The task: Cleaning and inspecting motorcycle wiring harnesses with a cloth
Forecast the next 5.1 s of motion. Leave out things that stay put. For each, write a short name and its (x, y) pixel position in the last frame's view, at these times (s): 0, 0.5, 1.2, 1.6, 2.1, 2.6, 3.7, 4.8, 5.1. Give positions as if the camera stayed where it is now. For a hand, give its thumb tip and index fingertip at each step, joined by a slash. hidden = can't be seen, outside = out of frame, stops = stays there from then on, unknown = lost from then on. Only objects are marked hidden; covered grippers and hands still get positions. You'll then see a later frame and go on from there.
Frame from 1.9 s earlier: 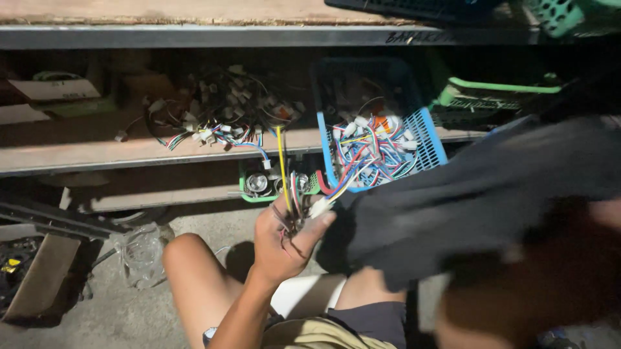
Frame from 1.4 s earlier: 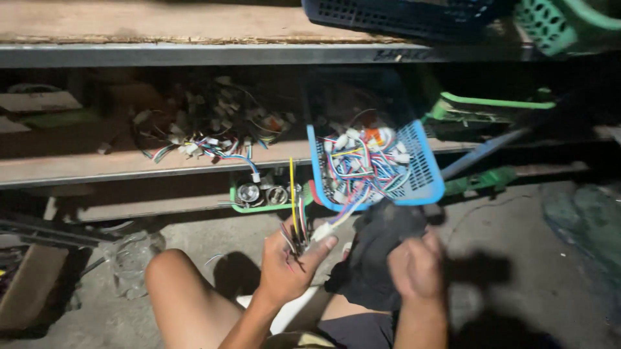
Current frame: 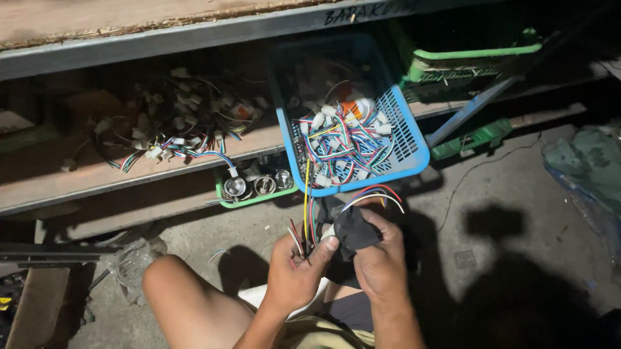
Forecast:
dark grey cloth: (351, 233) (349, 221) (365, 217) (366, 233) (363, 237) (353, 226) (353, 225) (368, 234) (362, 249)
wiring harness with red, blue, yellow and white wires: (349, 206) (347, 199) (346, 215) (344, 219) (337, 215) (349, 210) (352, 204) (324, 200) (339, 170)
wiring harness with long yellow wire: (307, 204) (294, 208) (293, 216) (289, 213) (294, 216) (318, 212) (334, 216) (282, 198) (289, 152)
small connector with red wires: (296, 239) (291, 244) (293, 254) (286, 253) (297, 270) (319, 260) (328, 276) (285, 197) (274, 177)
left hand: (332, 244)/(331, 233) (327, 233)/(333, 249) (330, 250)/(328, 246) (322, 250)/(317, 252) (325, 242)/(314, 235) (342, 241)/(330, 240) (337, 252)/(330, 247) (311, 229)/(298, 225) (299, 174)/(317, 185)
right hand: (350, 231)/(344, 216) (346, 226)/(345, 212) (382, 203)/(374, 194) (403, 203)/(401, 192) (394, 202)/(379, 200) (372, 213)/(358, 192) (355, 234)/(350, 230) (418, 205)/(421, 191) (400, 231)/(399, 210)

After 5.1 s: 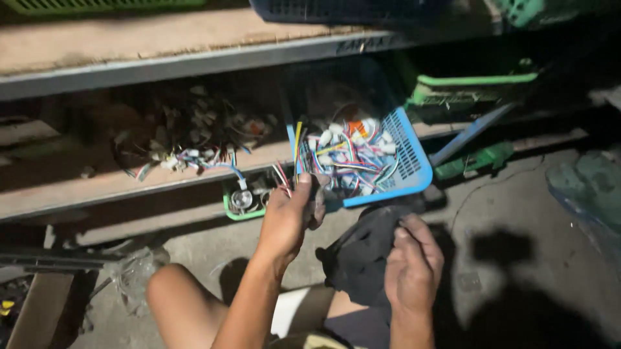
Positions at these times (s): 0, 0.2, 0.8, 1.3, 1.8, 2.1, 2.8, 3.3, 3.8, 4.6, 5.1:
dark grey cloth: (364, 254) (347, 251) (360, 237) (360, 238) (373, 238) (369, 240) (365, 235) (373, 231) (361, 244) (354, 239) (346, 244)
wiring harness with blue, white and red wires: hidden (309, 179) (331, 206) (357, 209) (373, 216) (364, 215) (353, 223) (354, 199) (362, 216) hidden hidden
wiring harness with long yellow wire: (297, 155) (297, 169) (305, 199) (334, 202) (341, 206) (340, 199) (334, 201) (311, 193) (332, 193) (343, 185) (327, 172)
small connector with red wires: (281, 178) (287, 190) (298, 220) (311, 224) (311, 226) (305, 229) (301, 240) (289, 223) (300, 229) (310, 214) (298, 212)
left hand: (306, 177)/(322, 189) (312, 191)/(330, 187) (328, 225)/(333, 240) (340, 239)/(337, 231) (341, 244)/(344, 238) (337, 238)/(340, 240) (339, 244)/(333, 247) (329, 228)/(336, 231) (336, 238)/(335, 244) (341, 220)/(335, 228) (327, 210)/(325, 211)
right hand: (401, 238)/(401, 217) (359, 238)/(366, 221) (372, 231)/(380, 212) (359, 234)/(360, 217) (374, 239)/(377, 229) (370, 236)/(369, 212) (368, 227)/(366, 210) (391, 215)/(382, 207) (383, 217)/(376, 209) (383, 213)/(360, 203) (355, 255)/(344, 249)

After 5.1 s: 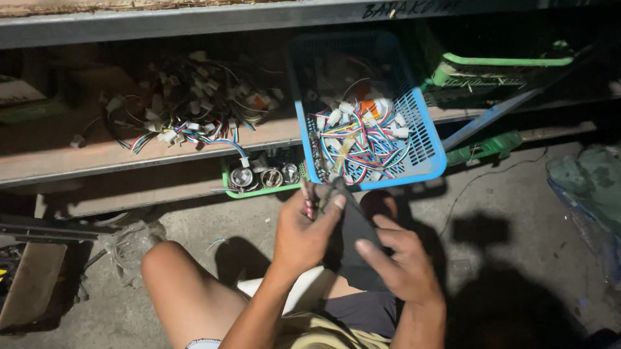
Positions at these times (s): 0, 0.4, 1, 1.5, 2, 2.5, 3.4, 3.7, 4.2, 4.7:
dark grey cloth: (355, 238) (369, 238) (378, 240) (377, 237) (362, 233) (378, 229) (351, 235) (355, 230) (358, 234) (361, 233)
wiring harness with long yellow wire: (340, 163) (352, 179) (398, 199) (393, 205) (392, 197) (374, 218) (373, 192) (367, 188) (370, 184) (376, 188)
small connector with red wires: (309, 204) (308, 200) (348, 220) (340, 229) (332, 227) (316, 239) (337, 255) (339, 268) (321, 232) (326, 225)
left hand: (339, 203)/(336, 203) (328, 208)/(332, 212) (357, 229)/(362, 224) (354, 235)/(350, 230) (347, 234)/(350, 230) (338, 244)/(336, 249) (333, 243)/(340, 212) (346, 252)/(343, 226) (342, 236)/(335, 241) (349, 232)/(344, 236)
right hand: (364, 248)/(353, 242) (394, 235)/(374, 216) (390, 219)/(377, 209) (399, 211)/(390, 205) (369, 225)/(362, 220) (412, 205)/(409, 194) (356, 222)/(347, 213) (366, 220)/(357, 210) (376, 226)/(365, 215) (359, 228)/(359, 228)

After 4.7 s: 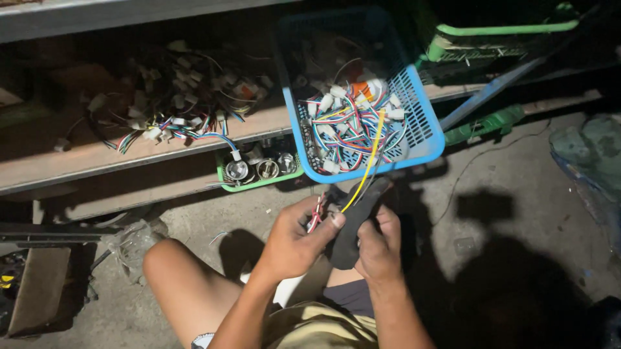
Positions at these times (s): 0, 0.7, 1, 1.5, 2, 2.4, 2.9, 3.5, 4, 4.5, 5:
dark grey cloth: (354, 221) (390, 214) (376, 225) (339, 218) (346, 222) (342, 225) (350, 219) (345, 223) (371, 215) (355, 225) (362, 224)
wiring harness with long yellow wire: (366, 174) (324, 172) (365, 126) (373, 109) stops
wiring harness with blue, green, red and white wires: hidden hidden hidden (315, 160) (343, 186) (342, 186) (341, 178) (355, 192) (344, 194) (339, 188) (357, 202)
small connector with red wires: (315, 215) (283, 199) (317, 141) (300, 176) (286, 197) (300, 209) (296, 208) (311, 218) (307, 218) (297, 209) (312, 220)
left hand: (339, 221)/(335, 226) (310, 204)/(294, 214) (319, 158)/(334, 159) (328, 171)/(334, 175) (305, 189)/(313, 181) (332, 211)/(334, 201) (325, 204)/(326, 196) (328, 221)/(337, 209) (308, 221)/(318, 212) (328, 204)/(332, 223) (339, 217)/(339, 238)
right hand: (352, 216)/(352, 216) (440, 177)/(431, 165) (407, 208)/(401, 198) (338, 219)/(328, 208) (348, 212)/(344, 211) (339, 212)/(332, 214) (357, 203)/(350, 208) (355, 209)/(344, 201) (413, 201)/(408, 196) (368, 207)/(362, 213) (372, 209)/(368, 207)

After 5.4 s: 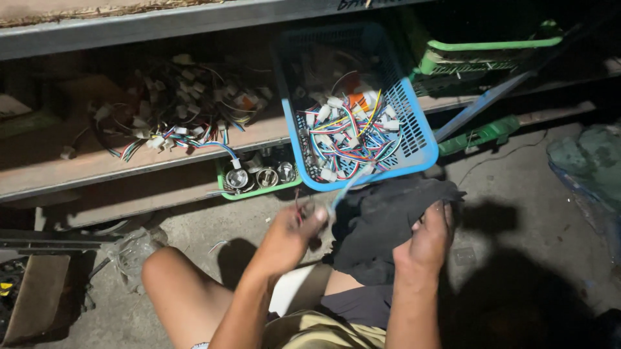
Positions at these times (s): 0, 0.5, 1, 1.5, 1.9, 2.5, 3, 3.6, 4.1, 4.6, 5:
dark grey cloth: (383, 223) (369, 231) (363, 227) (364, 233) (364, 238) (301, 247) (300, 239) (298, 239) (266, 242) (239, 232) (225, 240)
wiring harness with blue, green, red and white wires: (343, 192) (350, 160) hidden hidden hidden hidden hidden hidden hidden hidden hidden
small connector with red wires: (298, 208) (313, 160) (340, 204) (354, 217) hidden hidden hidden hidden hidden hidden hidden
wiring harness with long blue wires and white plug: (226, 147) (226, 147) (226, 147) (226, 147) (226, 147) (203, 161) (196, 172) stops
bunch of multicolored wiring harnesses: hidden hidden hidden hidden hidden (69, 179) (69, 179) (69, 179) (94, 168) (95, 170) (96, 177)
left hand: (329, 210)/(328, 225) (326, 191)/(333, 161) (340, 221)/(340, 203) (338, 238)/(342, 221) (327, 175)/(305, 133) (222, 167)/(215, 174) (227, 188)/(235, 187) (197, 189)/(196, 184) (163, 162)/(142, 137) (162, 152)/(158, 149) (171, 175)/(171, 169)
right hand: (426, 191)/(423, 203) (394, 223)/(392, 204) (370, 206)/(364, 215) (379, 221)/(373, 203) (394, 208)/(388, 196) (314, 224)/(301, 218) (302, 214)/(291, 215) (299, 214)/(289, 216) (267, 198)/(255, 197) (249, 183)/(245, 191) (244, 190)/(239, 192)

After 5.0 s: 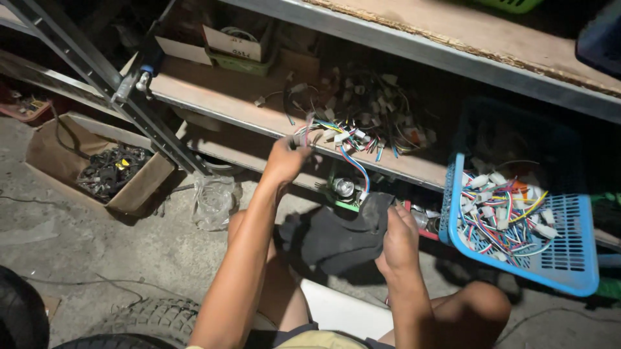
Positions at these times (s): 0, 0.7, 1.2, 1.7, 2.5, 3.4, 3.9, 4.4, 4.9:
dark grey cloth: (340, 236) (353, 226) (333, 218) (344, 229) (327, 228) (333, 226) (329, 232) (340, 207) (333, 211)
wiring harness with long blue wires and white plug: (358, 167) (358, 165) (357, 162) (357, 168) (360, 167) (360, 167) (354, 166) (349, 156) (367, 163)
bunch of multicolored wiring harnesses: (305, 134) (325, 125) (309, 133) (318, 127) (310, 153) (268, 182) (312, 146) (313, 131) (293, 153)
left hand: (315, 152)/(315, 146) (339, 142)/(336, 144) (317, 154)/(317, 158) (348, 136)/(339, 148) (315, 164)/(316, 176) (284, 188)/(285, 185) (330, 152)/(322, 142) (331, 142)/(323, 140) (308, 169)/(301, 175)
right hand: (382, 204)/(375, 203) (369, 183)/(363, 184) (356, 181)/(351, 181) (364, 185)/(358, 183) (351, 182)/(346, 186) (349, 182)/(346, 190) (352, 179)/(347, 180) (343, 164)/(346, 142) (333, 160)/(335, 148)

